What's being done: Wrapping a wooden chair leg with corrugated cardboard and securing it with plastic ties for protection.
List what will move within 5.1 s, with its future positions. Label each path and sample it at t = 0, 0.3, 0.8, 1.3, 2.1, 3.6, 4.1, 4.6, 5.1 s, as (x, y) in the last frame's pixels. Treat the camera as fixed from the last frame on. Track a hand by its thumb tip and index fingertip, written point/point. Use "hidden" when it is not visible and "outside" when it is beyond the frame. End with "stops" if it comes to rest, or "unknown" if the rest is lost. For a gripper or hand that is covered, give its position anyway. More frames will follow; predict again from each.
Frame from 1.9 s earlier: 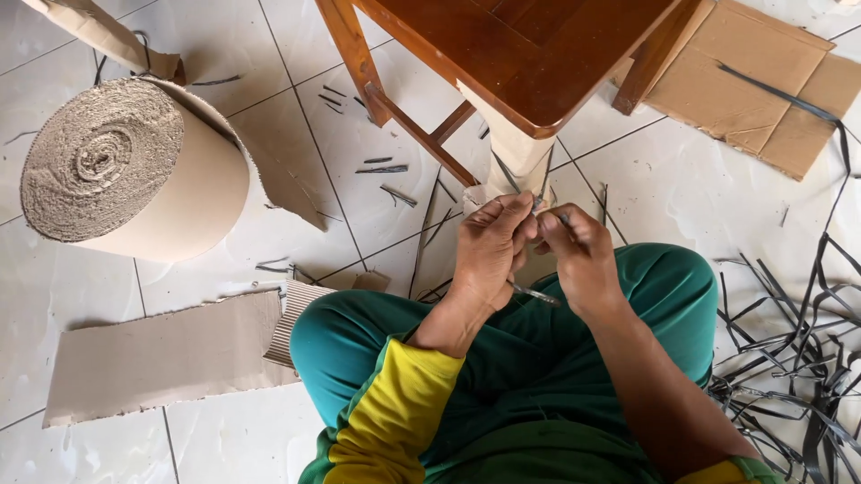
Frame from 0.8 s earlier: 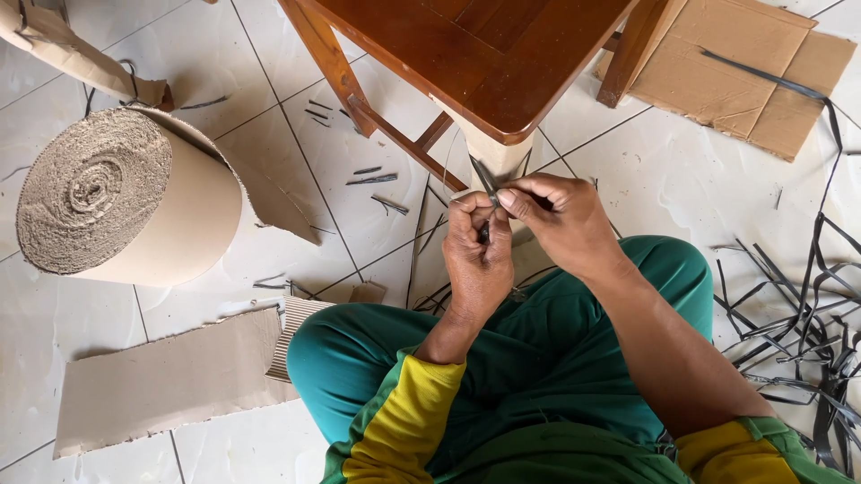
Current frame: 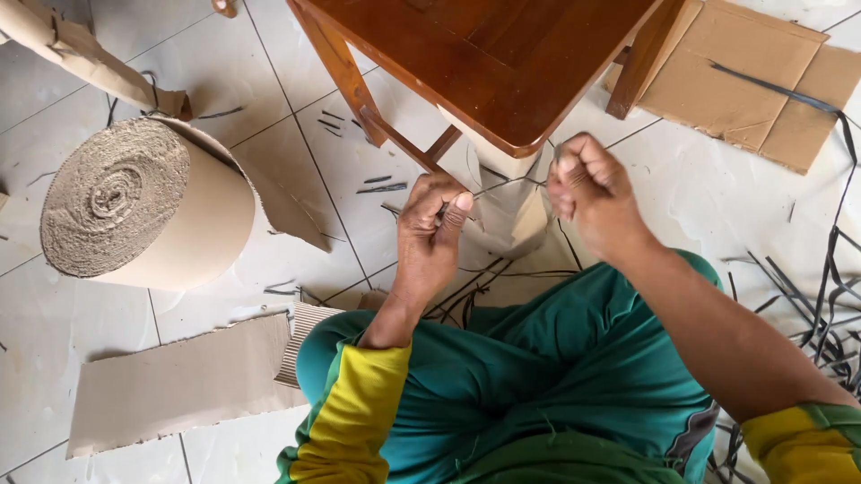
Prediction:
black plastic tie: (511, 181) (515, 180) (493, 189) (495, 152) (491, 180) (503, 170) (535, 164) stops
corrugated cardboard leg wrap: (509, 199) (509, 199) (509, 199) (509, 199) (509, 199) (509, 199) (535, 161) (526, 185) (504, 175)
left hand: (465, 192)/(476, 205) (479, 178)/(494, 207) (476, 163)/(482, 188) (412, 167)/(425, 198) (484, 213)/(497, 208) (412, 164)/(417, 195) (534, 198)/(467, 171) (521, 236)/(500, 199) (505, 228)/(470, 205)
right hand: (564, 152)/(563, 171) (541, 186)/(548, 198) (524, 195)/(554, 208) (532, 169)/(539, 194) (515, 216)/(489, 181) (556, 117)/(563, 142) (491, 231)/(515, 173) (485, 234)/(513, 193) (517, 260)/(525, 209)

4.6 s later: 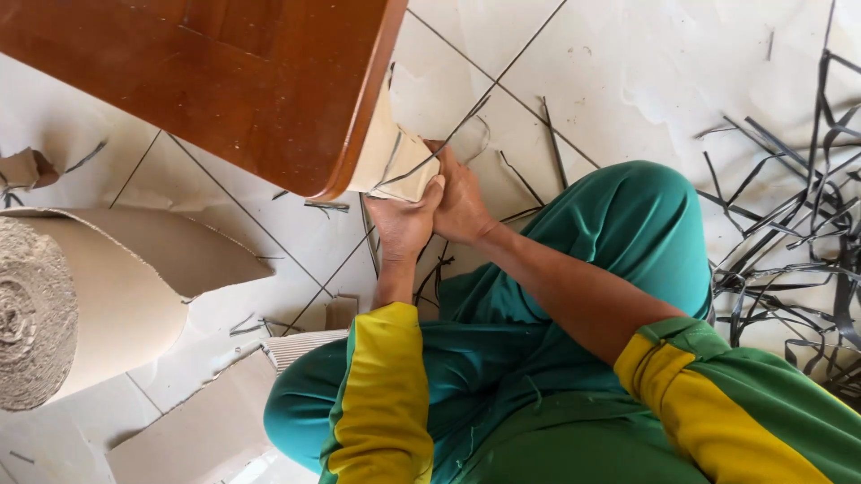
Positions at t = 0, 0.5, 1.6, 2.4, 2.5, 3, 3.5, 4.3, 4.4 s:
red-handled scissors: hidden hidden hidden (523, 287) (477, 288) (436, 251) (837, 249) (760, 283) (760, 283)
black plastic tie: (424, 161) (424, 161) (424, 161) (317, 143) (306, 141) (327, 176) stops
black plastic tie: hidden hidden hidden hidden hidden (321, 281) (203, 345) (316, 299) (324, 273)
corrugated cardboard leg wrap: (397, 159) (369, 144) (349, 136) stops
left hand: (445, 186)/(403, 150) (419, 189)/(369, 174) (405, 224)/(385, 208) (318, 261)/(329, 262) (321, 260)/(331, 262) (320, 269)/(315, 271) (184, 342)/(197, 336) (222, 306)/(241, 301) (176, 310)/(194, 308)
right hand: (402, 200)/(416, 136) (453, 212)/(441, 146) (662, 229)/(652, 218) (575, 288)/(537, 240) (517, 294)/(508, 233) (470, 177)/(472, 208) (824, 253)/(822, 228) (414, 311)/(401, 330) (461, 235)/(451, 250)

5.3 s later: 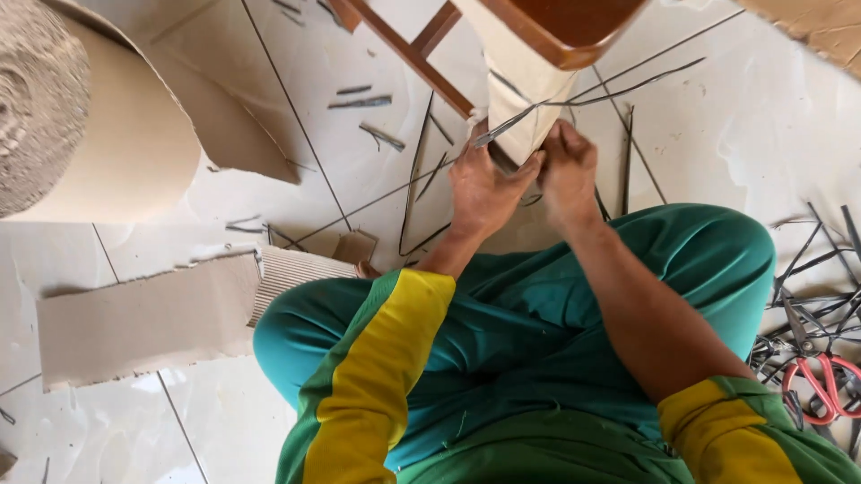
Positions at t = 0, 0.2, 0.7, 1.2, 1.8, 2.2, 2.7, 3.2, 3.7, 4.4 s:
black plastic tie: (535, 188) (536, 189) (533, 183) (530, 180) (510, 163) (512, 167) (504, 166) (501, 174) (502, 181) (516, 172)
corrugated cardboard leg wrap: (522, 101) (517, 105) (512, 115) (520, 92) stops
left hand: (551, 154)/(498, 118) (544, 155)/(502, 125) (480, 154)/(486, 78) (478, 129)/(485, 123) (507, 163)/(513, 171) (512, 160)/(514, 171) (511, 165)/(513, 173) (493, 170)/(498, 187) (491, 177)/(498, 183) (510, 181)/(517, 198)
right hand: (550, 122)/(531, 143) (546, 120)/(533, 139) (557, 102)/(546, 108) (551, 108)/(541, 112) (520, 187)/(509, 195) (498, 223)/(490, 210) (524, 193)/(515, 187) (516, 205)/(510, 209) (536, 176)/(526, 160) (564, 145)/(542, 160)

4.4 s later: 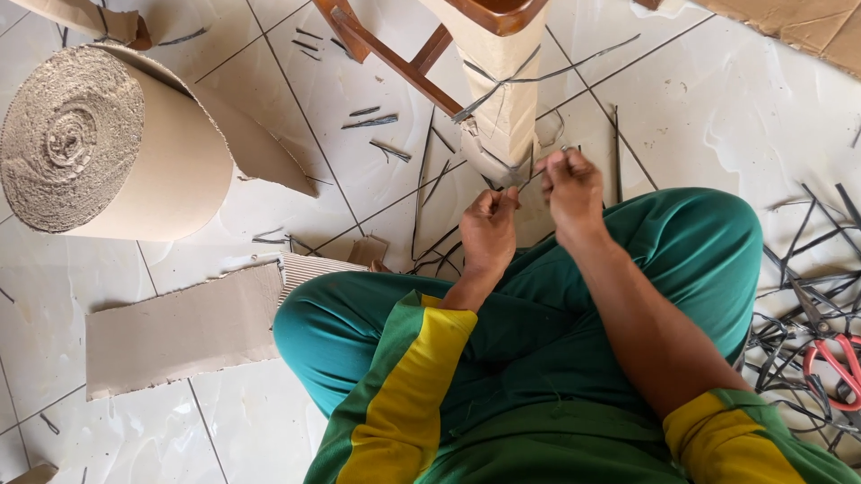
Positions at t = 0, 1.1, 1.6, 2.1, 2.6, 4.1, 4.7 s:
black plastic tie: (514, 180) (512, 181) (508, 191) (501, 194) (498, 171) (511, 180) (507, 175)
left hand: (508, 188)/(516, 204) (470, 142)/(480, 163) (496, 180)/(473, 205) (485, 195)/(466, 201) (460, 191)/(474, 193) (501, 202)/(497, 180) (458, 157)/(462, 185)
right hand: (557, 153)/(537, 167) (550, 150)/(538, 165) (530, 179)/(553, 198) (537, 190)/(520, 162) (536, 178)/(534, 189) (528, 168)/(535, 187) (566, 129)/(561, 152)

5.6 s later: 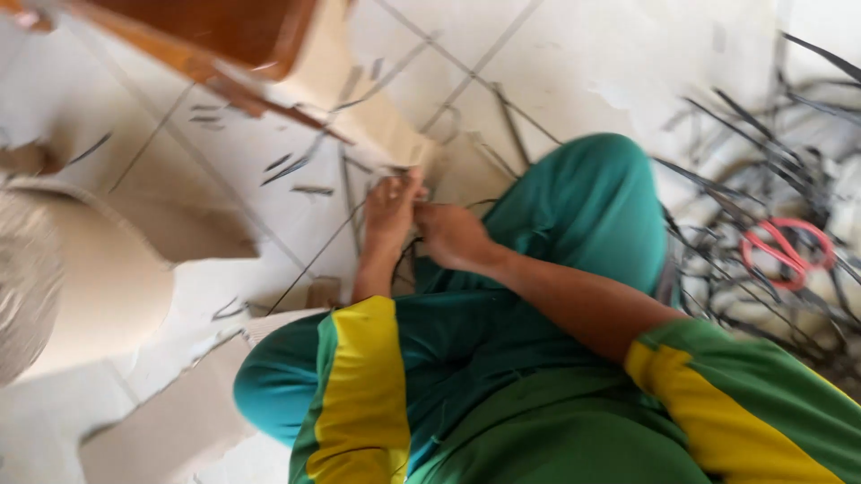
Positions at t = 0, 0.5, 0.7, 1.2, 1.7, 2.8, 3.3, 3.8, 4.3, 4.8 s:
red-handled scissors: (780, 245) (780, 245) (771, 245) outside (486, 167) (679, 121) (652, 167) stops
black plastic tie: (408, 175) (413, 162) (408, 164) (398, 170) (384, 159) (408, 180) stops
corrugated cardboard leg wrap: (352, 108) (352, 108) (352, 108) (352, 108) (352, 108) (374, 123) (381, 115) (396, 114) (357, 135) (353, 141)
left hand: (416, 175)/(418, 189) (420, 169)/(415, 168) (420, 177)/(418, 177) (411, 187)/(413, 190) (396, 184)/(404, 187) (446, 175)/(398, 163) (450, 179)/(419, 153) (450, 197)/(433, 165) (443, 196)/(420, 158) (456, 194)/(430, 160)
right hand: (419, 220)/(420, 232) (774, 161)/(770, 156) (775, 269)/(791, 222) outside (470, 190)/(458, 182) (666, 142)/(690, 125) (621, 116)/(622, 74) (433, 202)/(440, 158) (425, 202)/(431, 157) (426, 198)/(412, 174)

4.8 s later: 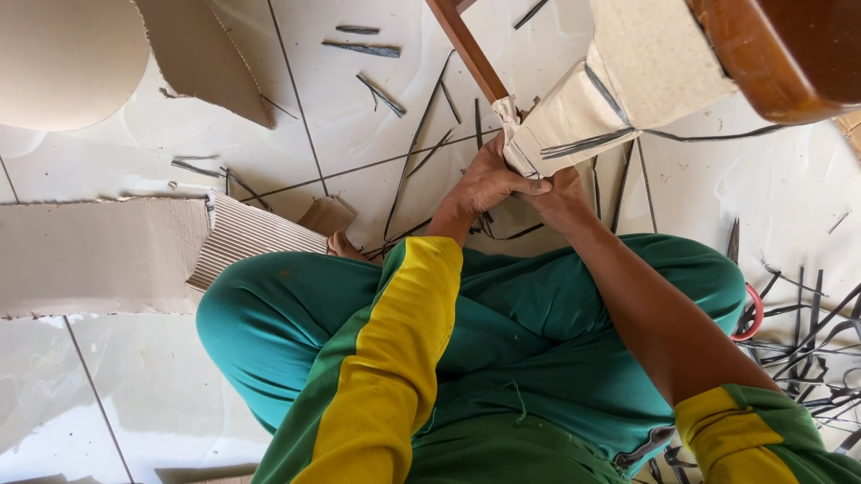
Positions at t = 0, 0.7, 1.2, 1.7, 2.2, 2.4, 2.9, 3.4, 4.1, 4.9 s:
black plastic tie: (413, 141) (413, 141) (476, 115) (507, 154) (538, 173) (533, 174) (536, 174) (536, 191) (539, 197) (525, 187)
corrugated cardboard leg wrap: (592, 110) (641, 107) stops
left hand: (549, 197)/(535, 135) (437, 144)/(422, 97) (453, 113)/(455, 117) (490, 125)/(496, 136) (487, 131)/(490, 137) (499, 163)/(503, 169) (527, 164)/(519, 164) (513, 184)/(531, 158) (521, 202)/(532, 191) (501, 189)/(518, 202)
right hand: (515, 178)/(516, 141) (538, 193)/(550, 134) (584, 158)/(583, 128) (555, 137)/(543, 131) (573, 176)/(554, 176) (551, 176)/(536, 171) (515, 197)/(514, 198) (519, 208)/(518, 221) (538, 203)/(533, 203) (520, 181)/(513, 174)

